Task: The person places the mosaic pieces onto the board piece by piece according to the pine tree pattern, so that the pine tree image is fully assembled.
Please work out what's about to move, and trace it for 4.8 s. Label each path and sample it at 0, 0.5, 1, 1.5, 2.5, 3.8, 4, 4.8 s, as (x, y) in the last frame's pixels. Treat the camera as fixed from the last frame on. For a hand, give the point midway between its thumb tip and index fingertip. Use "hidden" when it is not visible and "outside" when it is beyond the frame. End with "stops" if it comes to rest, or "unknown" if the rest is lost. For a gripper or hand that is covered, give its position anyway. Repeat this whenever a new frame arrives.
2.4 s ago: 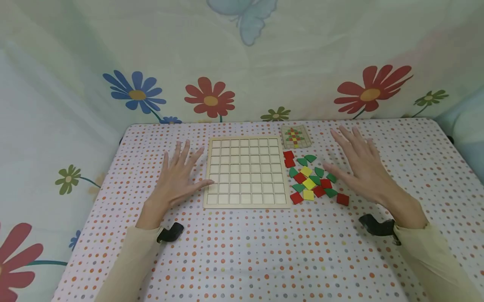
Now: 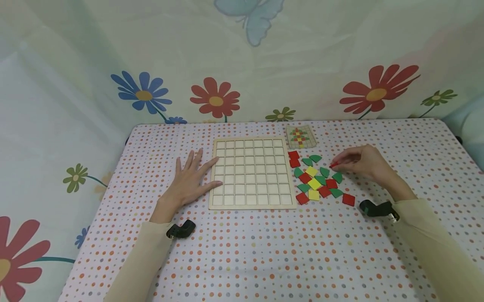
red triangle tile: (334, 168) (300, 147) (252, 142) (249, 144) stops
right hand: (346, 164) (313, 148) (263, 141) (258, 142) (257, 144) (313, 187) (318, 196) (317, 191)

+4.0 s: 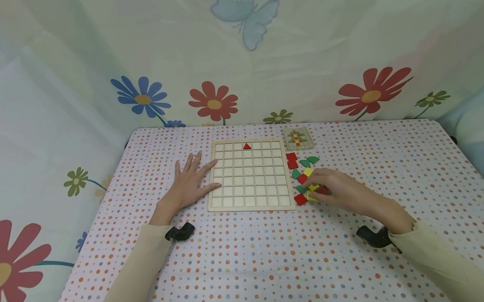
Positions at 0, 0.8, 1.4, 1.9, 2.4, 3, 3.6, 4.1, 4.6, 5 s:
green quarter-circle tile: (301, 190) (301, 190) (302, 188) (303, 187) (303, 182) (257, 155) (237, 153) stops
right hand: (316, 196) (314, 192) (308, 192) (311, 193) (311, 185) (269, 156) (247, 151) (246, 153) stops

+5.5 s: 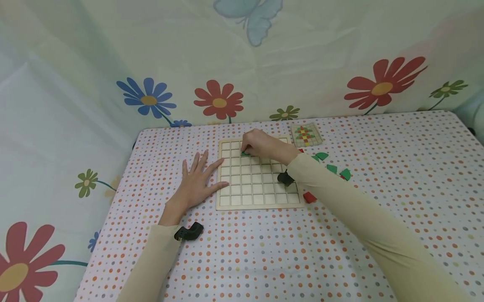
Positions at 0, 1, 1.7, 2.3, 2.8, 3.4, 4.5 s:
red square tile: (309, 197) (309, 197) (310, 195) (313, 197) (282, 164) (255, 150) (254, 153)
right hand: (253, 152) (315, 201) (316, 199) (320, 201) (293, 166) (264, 148) (261, 150)

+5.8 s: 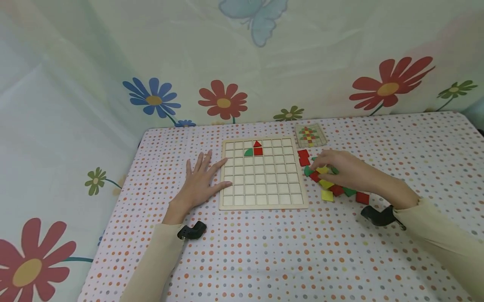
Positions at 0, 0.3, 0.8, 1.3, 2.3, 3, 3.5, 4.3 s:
green quarter-circle tile: (350, 174) (350, 174) (351, 173) (352, 173) (273, 147) (268, 151) stops
right hand: (325, 177) (354, 176) (361, 174) (361, 172) (282, 145) (276, 147) (276, 148) (280, 155)

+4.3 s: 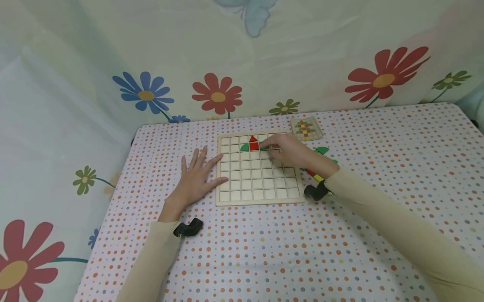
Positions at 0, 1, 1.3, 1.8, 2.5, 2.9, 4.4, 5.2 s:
green quarter-circle tile: (327, 172) (327, 172) (326, 171) (327, 172) (279, 154) (243, 152) (235, 158) (235, 157)
right hand: (276, 150) (336, 175) (335, 173) (335, 175) (289, 158) (251, 153) (249, 157) (342, 189)

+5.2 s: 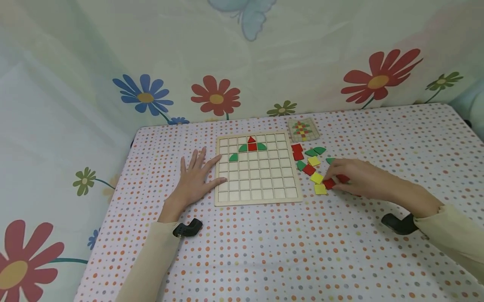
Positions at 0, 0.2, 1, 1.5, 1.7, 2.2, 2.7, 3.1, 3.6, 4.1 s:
red square tile: (329, 184) (330, 184) (330, 184) (329, 182) (310, 176) (252, 155) (243, 155) stops
right hand: (339, 188) (339, 189) (338, 187) (335, 186) (318, 178) (261, 155) (251, 153) (250, 153) (251, 156) (271, 163)

